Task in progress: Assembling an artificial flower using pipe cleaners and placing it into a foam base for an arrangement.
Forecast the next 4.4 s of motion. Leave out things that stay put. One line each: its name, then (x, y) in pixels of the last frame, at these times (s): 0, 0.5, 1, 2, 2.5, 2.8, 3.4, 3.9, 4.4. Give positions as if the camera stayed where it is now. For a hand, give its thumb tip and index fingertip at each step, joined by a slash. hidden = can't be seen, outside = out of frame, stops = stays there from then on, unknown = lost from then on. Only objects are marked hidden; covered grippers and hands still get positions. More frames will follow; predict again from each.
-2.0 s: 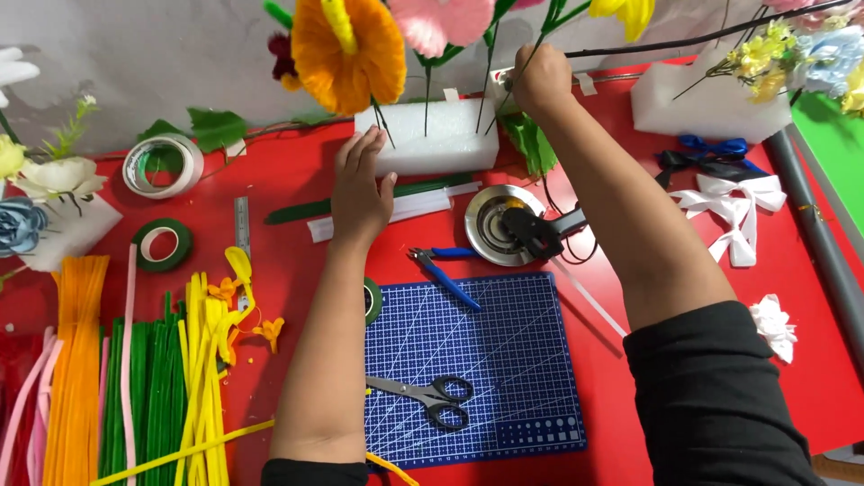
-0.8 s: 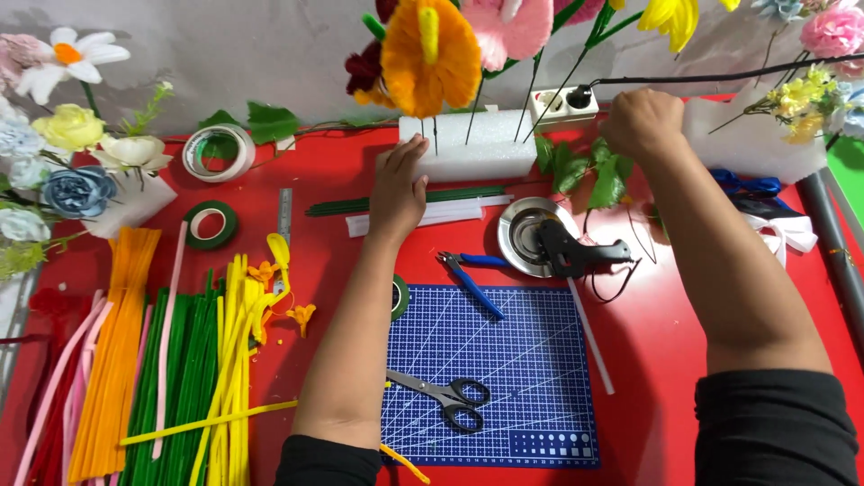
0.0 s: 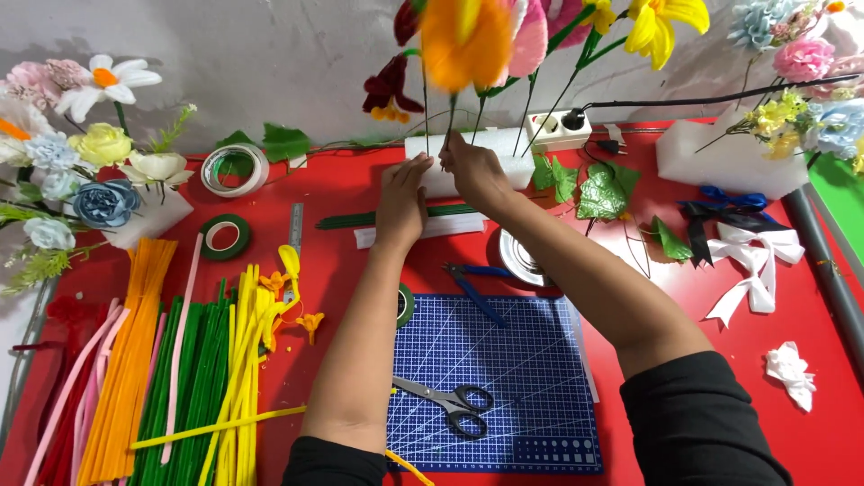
orange pipe-cleaner flower: (466, 43) (450, 86) (370, 61) (341, 53) (356, 55) (378, 50) (369, 90) (388, 76) (372, 75)
left hand: (419, 189)/(430, 161) (420, 186)/(430, 160) (419, 184)/(404, 162) stops
right hand: (446, 157)/(447, 155) (457, 150)/(449, 157) (417, 150)/(405, 145) (425, 155)/(416, 160) (416, 145)/(410, 147) (416, 145)/(414, 150) (418, 162)/(411, 144) (411, 144)/(414, 150) (413, 148)/(412, 150)

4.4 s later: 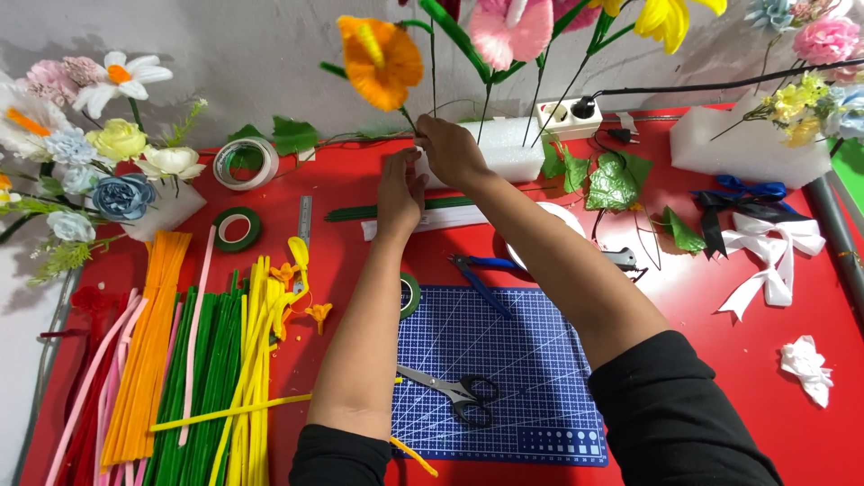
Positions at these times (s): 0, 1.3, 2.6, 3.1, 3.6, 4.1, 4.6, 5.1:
orange pipe-cleaner flower: (379, 62) (379, 89) (382, 88) (395, 86) (383, 86) (388, 80) (346, 79) (346, 79)
white foam block: (485, 151) (485, 151) (485, 151) (485, 151) (485, 151) (485, 151) (480, 156) (463, 155)
left hand: (423, 174)/(417, 154) (407, 134)/(411, 132) (408, 134)/(413, 133) (407, 132)/(414, 134) (408, 131)/(413, 132) (423, 149)/(414, 136) (435, 159)/(410, 135) (422, 167)/(396, 144)
right hand: (421, 137)/(420, 138) (428, 139)/(422, 142) (415, 146)/(422, 131) (426, 136)/(419, 137) (433, 136)/(415, 134) (441, 151)/(425, 123) (564, 163)/(553, 145) (534, 157)/(530, 132)

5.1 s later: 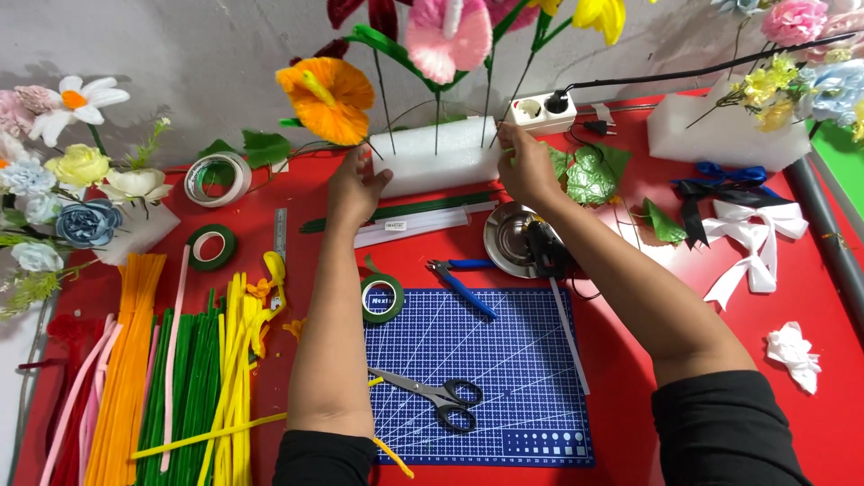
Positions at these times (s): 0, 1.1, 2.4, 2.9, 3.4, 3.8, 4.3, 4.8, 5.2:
light pink pipe-cleaner flower: (448, 36) (448, 36) (448, 36) (448, 36) (399, 43) (432, 34) (401, 15) (389, 16) (420, 6)
left hand: (392, 173)/(365, 150) (393, 182)/(361, 160) (391, 182)/(352, 149) (388, 175)/(355, 135) (400, 163)/(374, 138) stops
right hand: (505, 155)/(499, 130) (481, 173)/(482, 120) (473, 167)/(485, 114) (475, 170)/(483, 132) (429, 153)/(430, 137) (438, 137)/(430, 141) (427, 110)/(417, 118) (423, 116)/(418, 124) (423, 121)/(420, 130)

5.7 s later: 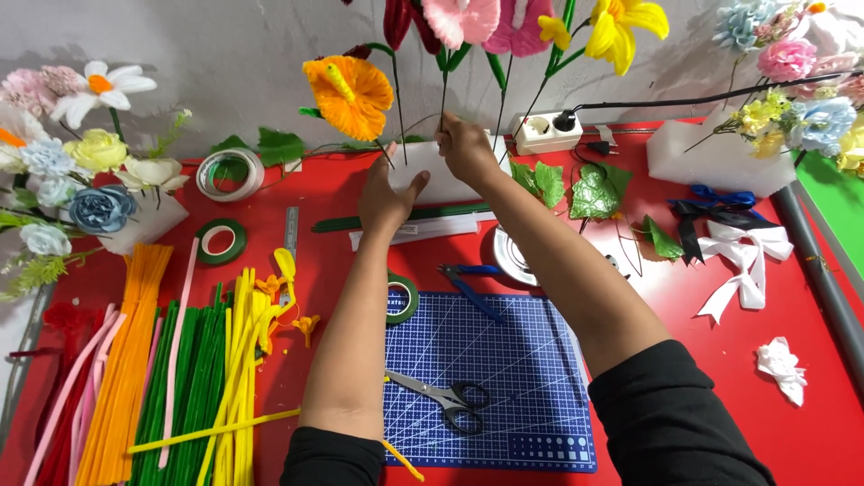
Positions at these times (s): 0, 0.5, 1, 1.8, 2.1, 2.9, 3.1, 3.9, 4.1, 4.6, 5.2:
black-handled scissors: (444, 398) (444, 398) (444, 398) (444, 398) (444, 398) (444, 398) (444, 398) (468, 414) (471, 418) (467, 418) (511, 386)
short orange pipe cleaner: (394, 452) (394, 452) (394, 452) (394, 452) (394, 452) (427, 473) outside (288, 296) (245, 298) stops
small orange pipe-cleaner scrap: (306, 325) (306, 325) (306, 325) (306, 325) (306, 325) (306, 325) (306, 325) (306, 325) (306, 325) (306, 332) (332, 394)
left hand: (428, 173)/(393, 143) (431, 172)/(388, 137) (431, 175)/(379, 148) (390, 185)/(348, 150) (369, 215)/(347, 188) (399, 476)/(408, 456) (383, 465)/(397, 458) (287, 339)/(285, 312) (300, 344)/(295, 312) (315, 357)/(319, 340) (346, 414)/(350, 398)
right hand: (442, 133)/(440, 140) (455, 156)/(457, 114) (523, 187)/(521, 157) (653, 294)/(625, 292) (663, 318)/(630, 316) (548, 484)/(528, 425) outside/(539, 429) (471, 444)/(470, 422) (474, 431)/(470, 416) (471, 446)/(464, 420) (530, 398)/(508, 372)

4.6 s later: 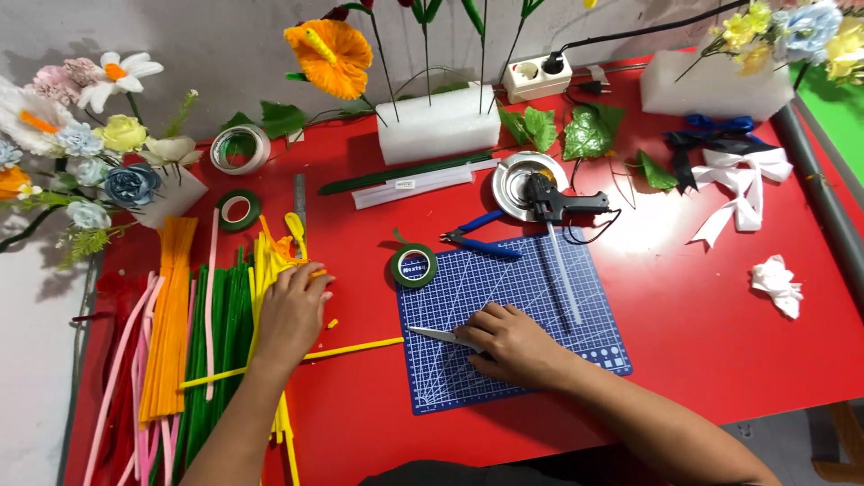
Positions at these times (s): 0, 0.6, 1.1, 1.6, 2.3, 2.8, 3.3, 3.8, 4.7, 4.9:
black-handled scissors: (468, 342) (508, 312) (502, 300) (499, 309) (395, 298) (379, 294) (370, 290) stops
green floral tape roll: (413, 266) (413, 266) (413, 266) (409, 262) (318, 272) stops
blue-handled cutting pliers: (477, 235) (477, 235) (477, 235) (477, 235) (477, 235) (477, 235) (472, 229) (443, 219) stops
black hot glue gun: (558, 201) (558, 201) (558, 201) (558, 201) (558, 201) (558, 201) (558, 201) (558, 201) (578, 174) (580, 175)
round metal dish: (529, 186) (529, 186) (529, 186) (529, 186) (529, 186) (529, 186) (529, 186) (529, 186) (547, 178) (546, 177)
long yellow pipe cleaner: (294, 359) (287, 355) (285, 343) (273, 344) stops
small orange pipe-cleaner scrap: (319, 274) (341, 317) (313, 263) (283, 275) stops
blue gridded cutting mat: (513, 319) (513, 319) (513, 319) (513, 319) (513, 319) (513, 319) (513, 319) (513, 319) (486, 312) (480, 312)
left hand: (328, 294)/(330, 281) (359, 340)/(362, 327) (323, 275)/(325, 265) (426, 283)/(421, 250) (336, 284)/(316, 258) (338, 290)/(313, 267) (434, 322)/(429, 287) (418, 323)/(413, 289) (414, 320)/(409, 286) (407, 320)/(401, 288)
right hand: (470, 359)/(462, 337) (521, 316)/(500, 295) (509, 300)/(490, 285) (505, 313)/(490, 292) (400, 291)/(386, 258) (387, 279)/(386, 269) (487, 253)/(477, 235) (474, 250)/(464, 233) (612, 220)/(597, 212) (605, 222)/(598, 215)

